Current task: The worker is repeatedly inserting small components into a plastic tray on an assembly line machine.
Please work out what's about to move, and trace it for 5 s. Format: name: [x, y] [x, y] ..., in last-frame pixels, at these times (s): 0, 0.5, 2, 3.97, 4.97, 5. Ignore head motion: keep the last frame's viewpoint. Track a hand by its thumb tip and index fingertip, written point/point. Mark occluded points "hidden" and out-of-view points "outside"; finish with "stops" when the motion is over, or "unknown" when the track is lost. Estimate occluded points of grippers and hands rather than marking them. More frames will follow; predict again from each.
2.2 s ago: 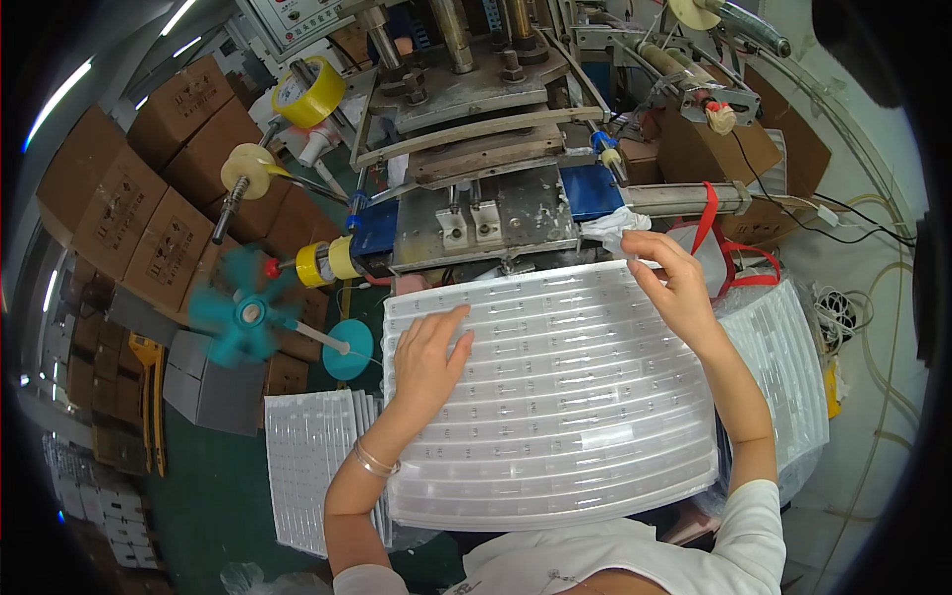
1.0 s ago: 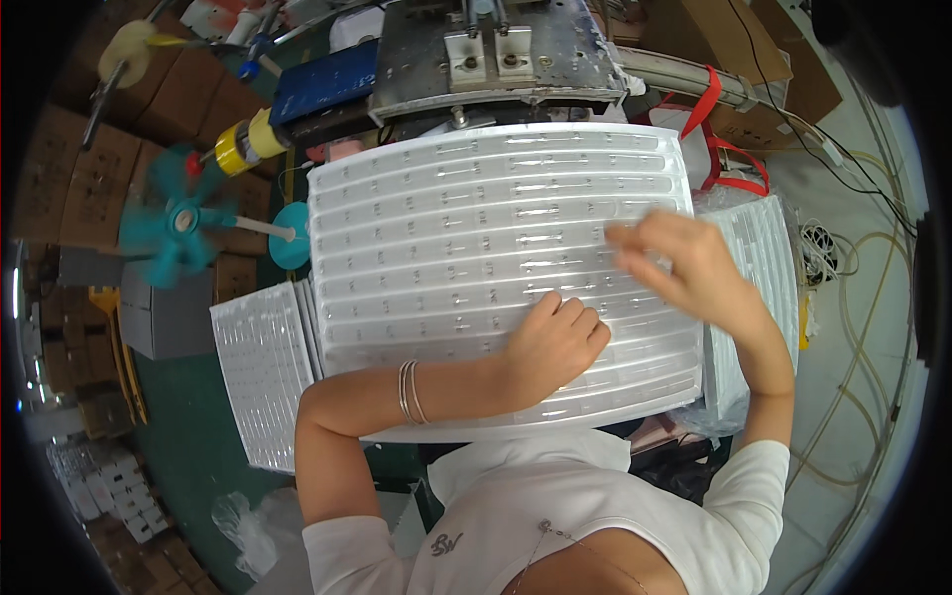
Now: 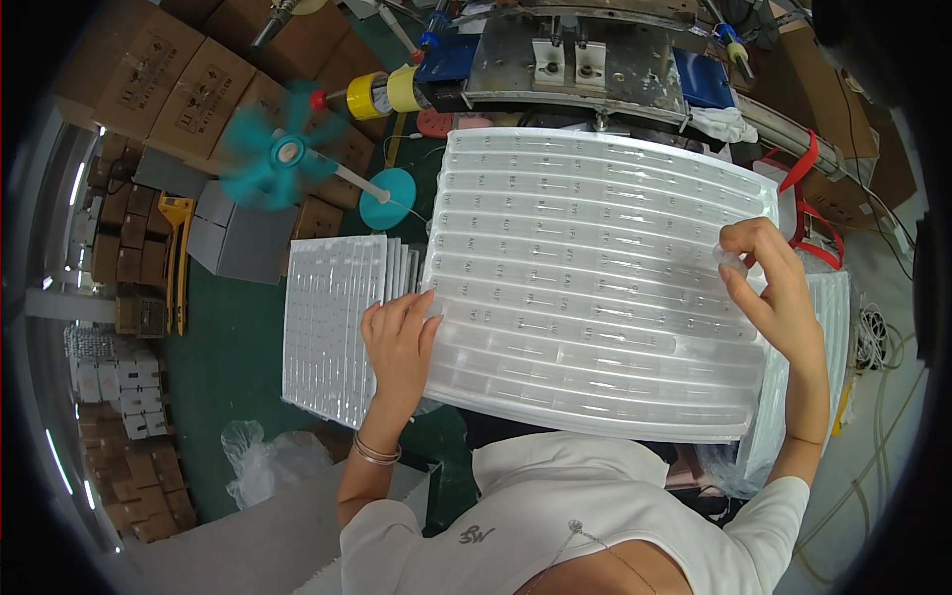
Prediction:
small translucent plastic tube: [729, 260] [767, 216] hidden [628, 237] hidden hidden
left hand: [432, 322]/[428, 297] [444, 328]/[445, 305] [554, 254]/[573, 230] [643, 260]/[650, 223] [592, 191]/[607, 164] [587, 179]/[600, 151]
right hand: [729, 276]/[729, 249] [756, 226]/[752, 210] [738, 325]/[726, 304] [755, 142]/[758, 117] [812, 242]/[820, 227] [805, 228]/[812, 213]

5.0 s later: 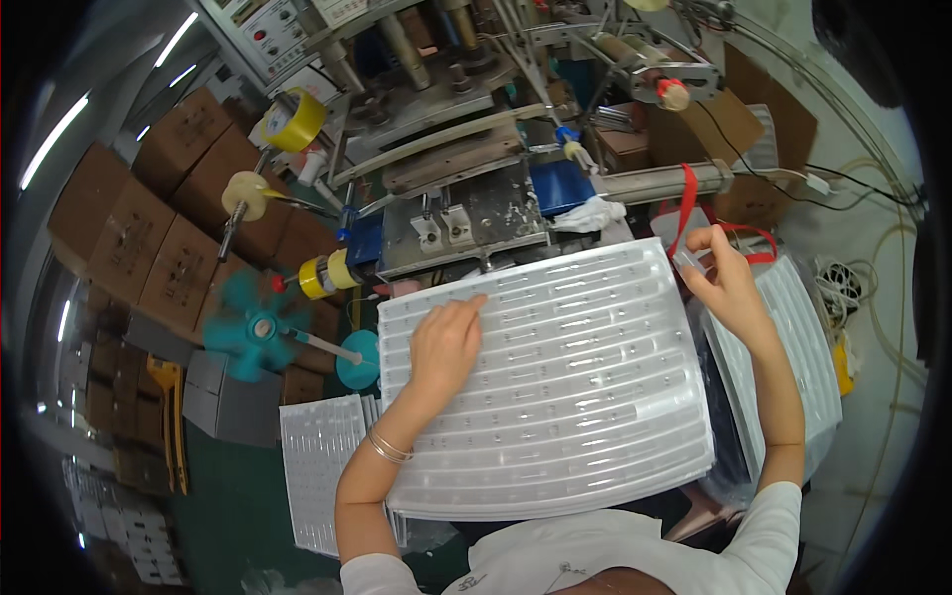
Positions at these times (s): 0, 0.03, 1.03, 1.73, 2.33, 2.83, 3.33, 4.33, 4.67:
small translucent plastic tube: [690, 262] [679, 252] [476, 171] [476, 171] [476, 171] [476, 171] [416, 262] [319, 433] [307, 448]
left hand: [482, 324]/[485, 298] [475, 315]/[477, 290] [506, 337]/[504, 303] [670, 395]/[680, 378] [355, 376]/[357, 365] [407, 328]/[399, 305] [508, 191]/[496, 175] [323, 435]/[320, 418] [306, 450]/[304, 434]
right hand: [691, 267]/[693, 248] [678, 260]/[679, 242] [550, 214]/[553, 184] [741, 330]/[739, 308] [483, 409]/[459, 400] [449, 454]/[432, 441] [548, 246]/[542, 227] [426, 474]/[399, 468] [417, 437]/[391, 426]

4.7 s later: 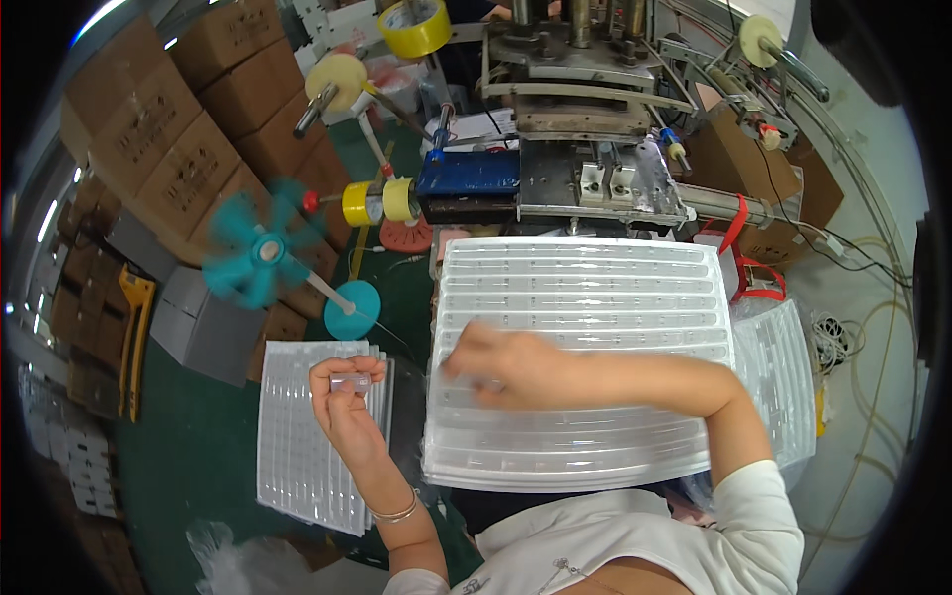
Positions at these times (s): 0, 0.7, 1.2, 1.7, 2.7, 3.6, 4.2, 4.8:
small translucent plastic tube: hidden hidden [586, 156] [417, 319] hidden hidden hidden hidden
small translucent plastic tube: hidden [662, 208] [624, 157] [603, 136] hidden [575, 206] [426, 312] hidden
small translucent plastic tube: hidden hidden hidden hidden [649, 302] [606, 141] hidden hidden
left hand: [347, 385]/[348, 364] [554, 256]/[546, 227] [588, 186]/[591, 165] [428, 334]/[413, 310] [486, 434]/[499, 408] [576, 232]/[573, 205] [458, 307]/[444, 287] [526, 347]/[537, 337]
right hand: [487, 388]/[462, 370] [651, 219]/[644, 196] [617, 162]/[617, 146] [631, 189]/[629, 169] [639, 312]/[637, 294] [606, 156]/[606, 142] [576, 370]/[560, 352] [590, 335]/[584, 312]

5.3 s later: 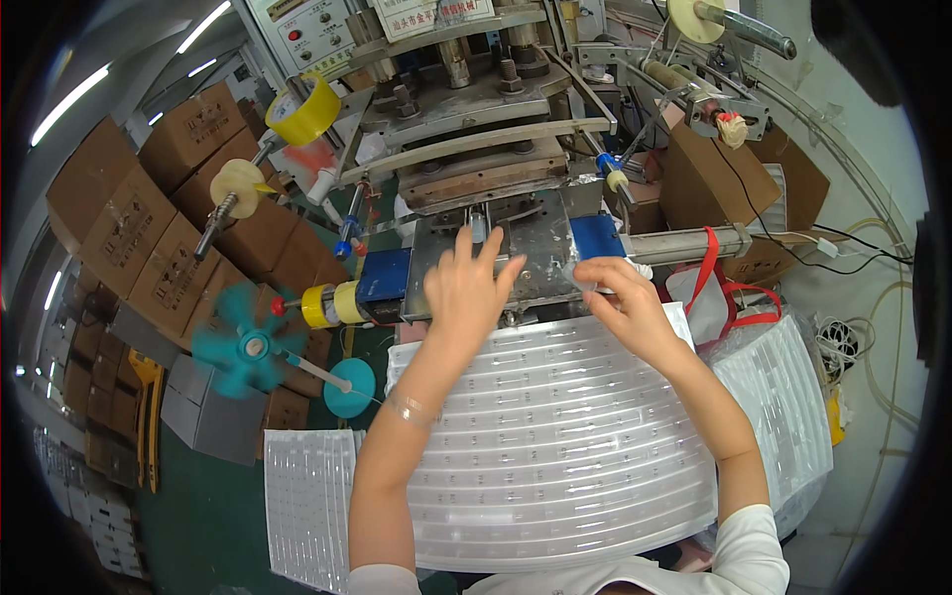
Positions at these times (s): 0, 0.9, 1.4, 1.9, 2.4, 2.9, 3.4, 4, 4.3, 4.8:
small translucent plastic tube: [479, 231] [441, 485] hidden hidden hidden hidden hidden hidden hidden hidden
small translucent plastic tube: [598, 289] [502, 232] hidden hidden hidden [427, 387] [374, 495] hidden hidden hidden
small translucent plastic tube: hidden hidden [507, 507] [642, 350] [572, 246] [529, 227] [526, 221] [526, 221] [526, 221] [515, 221]
left hand: [515, 263]/[496, 242] [435, 497]/[431, 472] [486, 527]/[491, 511] [486, 498]/[503, 471] [517, 242]/[504, 220] [454, 398]/[446, 375] [384, 466]/[399, 459] [458, 474]/[479, 467] [475, 452]/[497, 444] [438, 475]/[453, 468]
right hand: [586, 296]/[578, 274] [534, 358]/[522, 323] [541, 508]/[517, 501] [646, 362]/[639, 344] [564, 258]/[564, 236] [550, 244]/[551, 222] [568, 505]/[536, 498] [568, 508]/[550, 504] [570, 517]/[542, 510] [560, 497]/[540, 491]

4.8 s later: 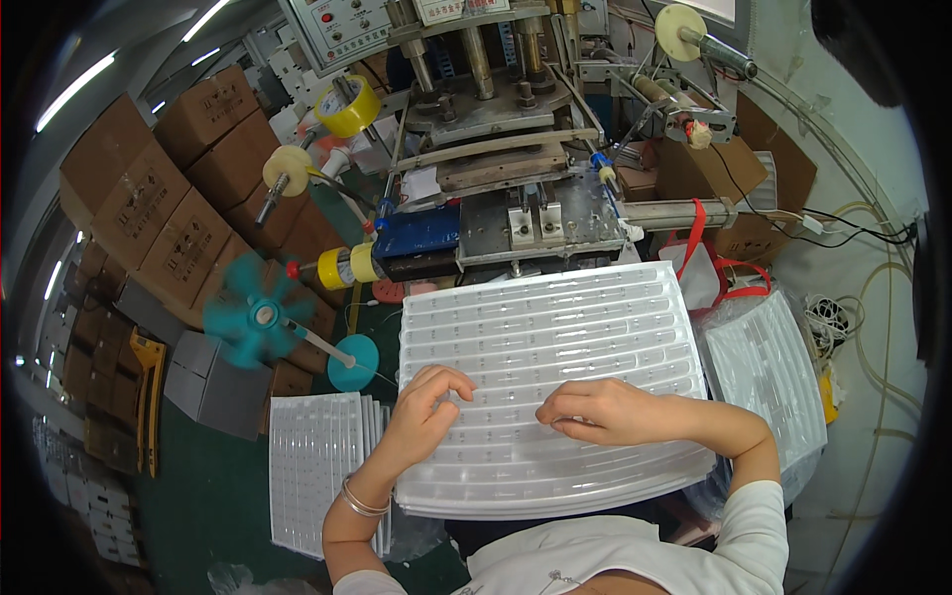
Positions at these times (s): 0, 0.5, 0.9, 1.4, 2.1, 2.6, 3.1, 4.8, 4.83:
small translucent plastic tube: [519, 182] [510, 183] [503, 184] [481, 336] hidden hidden hidden hidden hidden
small translucent plastic tube: [553, 418] [605, 307] [587, 212] [531, 183] [532, 187] [510, 189] [488, 191] hidden hidden
small translucent plastic tube: hidden hidden hidden hidden hidden [619, 322] [592, 252] hidden hidden
left hand: [448, 406]/[463, 398] [476, 352]/[478, 331] [524, 209]/[509, 190] [507, 363]/[504, 331] [523, 465]/[536, 447] [547, 465]/[566, 443] [519, 225]/[502, 200] [498, 379]/[513, 370] [498, 378]/[512, 370]
right hand: [563, 427]/[545, 421] [603, 330]/[592, 309] [581, 227]/[578, 209] [539, 204]/[541, 174] [596, 459]/[581, 452] [617, 338]/[620, 319] [591, 266]/[589, 243] [616, 327]/[609, 304] [609, 325]/[604, 304]

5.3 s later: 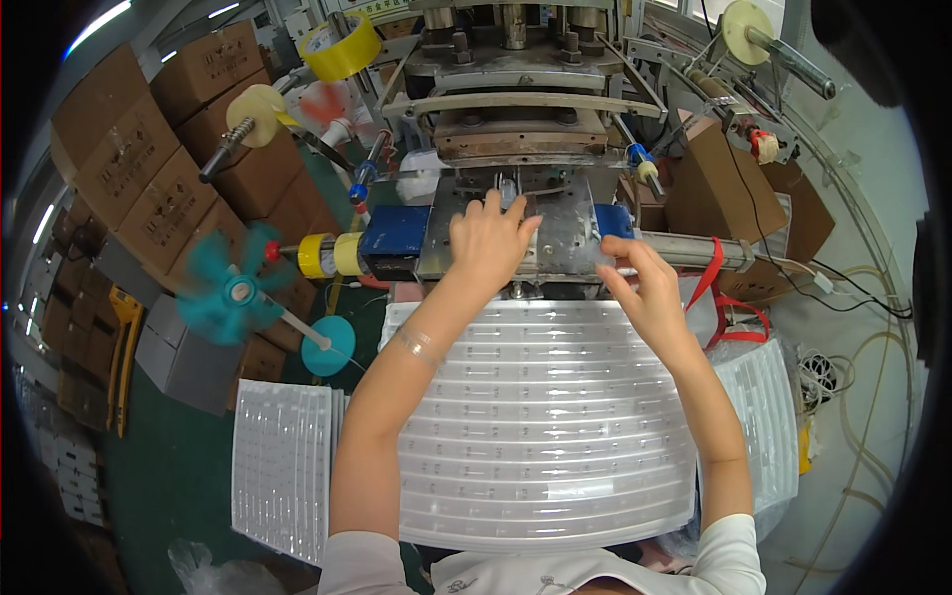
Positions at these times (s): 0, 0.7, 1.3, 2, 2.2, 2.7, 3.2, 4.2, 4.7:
small translucent plastic tube: [507, 193] [467, 383] hidden hidden hidden hidden hidden hidden hidden
small translucent plastic tube: [616, 268] [554, 198] [554, 198] [554, 198] [554, 198] hidden hidden [507, 295] hidden
small translucent plastic tube: hidden hidden hidden hidden hidden [657, 428] [617, 353] [555, 199] [563, 195]
left hand: [531, 227]/[520, 207] [491, 402]/[497, 361] [565, 501]/[575, 495] [591, 497]/[606, 485] [578, 492]/[597, 476] [564, 465]/[579, 441] [514, 413]/[519, 390] [524, 305]/[518, 280] [485, 352]/[491, 377]
right hand: [599, 273]/[601, 250] [613, 255]/[618, 233] [626, 495]/[607, 487] [676, 473]/[671, 460] [672, 469]/[664, 454] [649, 431]/[640, 412] [616, 358]/[607, 338] [558, 211]/[559, 196] [647, 285]/[649, 249]

